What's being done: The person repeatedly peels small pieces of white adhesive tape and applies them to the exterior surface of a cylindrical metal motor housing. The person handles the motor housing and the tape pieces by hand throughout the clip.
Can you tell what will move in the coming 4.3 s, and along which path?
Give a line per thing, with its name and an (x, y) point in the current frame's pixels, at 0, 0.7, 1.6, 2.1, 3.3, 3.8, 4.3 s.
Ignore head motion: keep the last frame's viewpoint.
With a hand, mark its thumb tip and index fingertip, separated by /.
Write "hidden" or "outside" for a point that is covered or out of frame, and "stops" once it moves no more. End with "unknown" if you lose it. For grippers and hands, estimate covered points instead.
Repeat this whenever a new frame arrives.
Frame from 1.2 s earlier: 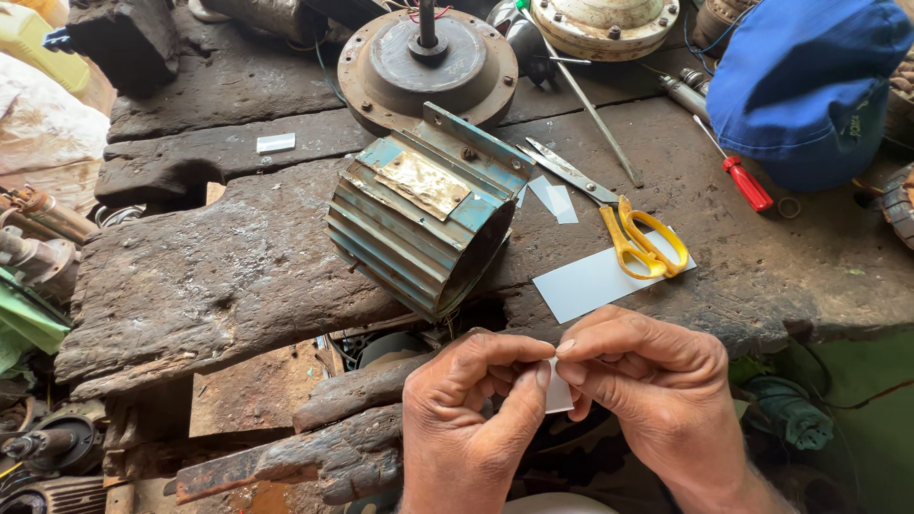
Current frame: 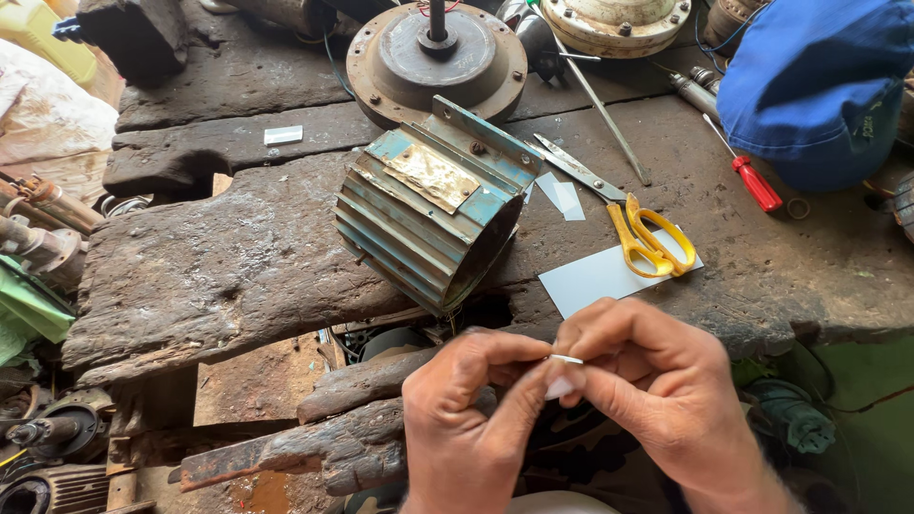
small folded white tape piece: (563, 376) (561, 375) (553, 365) (545, 362) (550, 344) (533, 332) (485, 289)
left hand: (558, 366)/(547, 353) (563, 360)/(551, 348) (545, 359)/(535, 354) (536, 357)/(529, 352) (542, 354)/(531, 329) (449, 279)/(369, 232) (426, 199)/(376, 183)
right hand: (576, 376)/(578, 358) (577, 360)/(577, 351) (566, 377)/(560, 359) (550, 369)/(552, 352) (554, 372)/(555, 318) (545, 351)/(543, 318) (491, 308)/(484, 277)

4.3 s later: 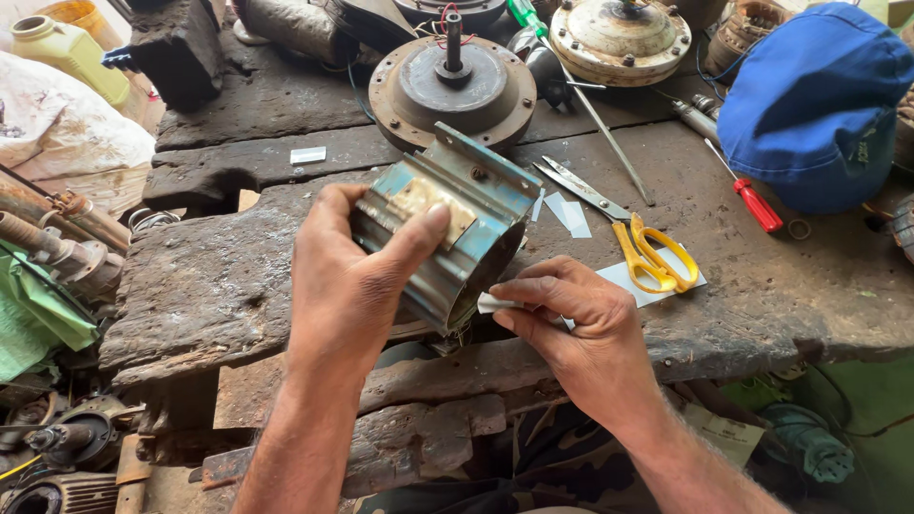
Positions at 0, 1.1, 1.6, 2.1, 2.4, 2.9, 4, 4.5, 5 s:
blue finned metal motor housing: (443, 231) (431, 247) (431, 236) (435, 237) (433, 241) (433, 241) (442, 230) (430, 237) (461, 201)
left hand: (440, 215)/(393, 200) (398, 247)/(398, 240) (406, 236)/(410, 261) (408, 245)/(416, 255) (407, 251)/(416, 256) (407, 251)/(414, 259) (376, 241)/(380, 220) (379, 244)/(389, 224) (444, 287)/(382, 171)
right hand: (500, 321)/(493, 291) (478, 290)/(478, 279) (472, 285)/(480, 262) (481, 287)/(481, 273) (483, 290)/(479, 276) (481, 300)/(479, 279) (516, 255)/(547, 191) (464, 222)/(423, 173) (489, 188)/(491, 161)

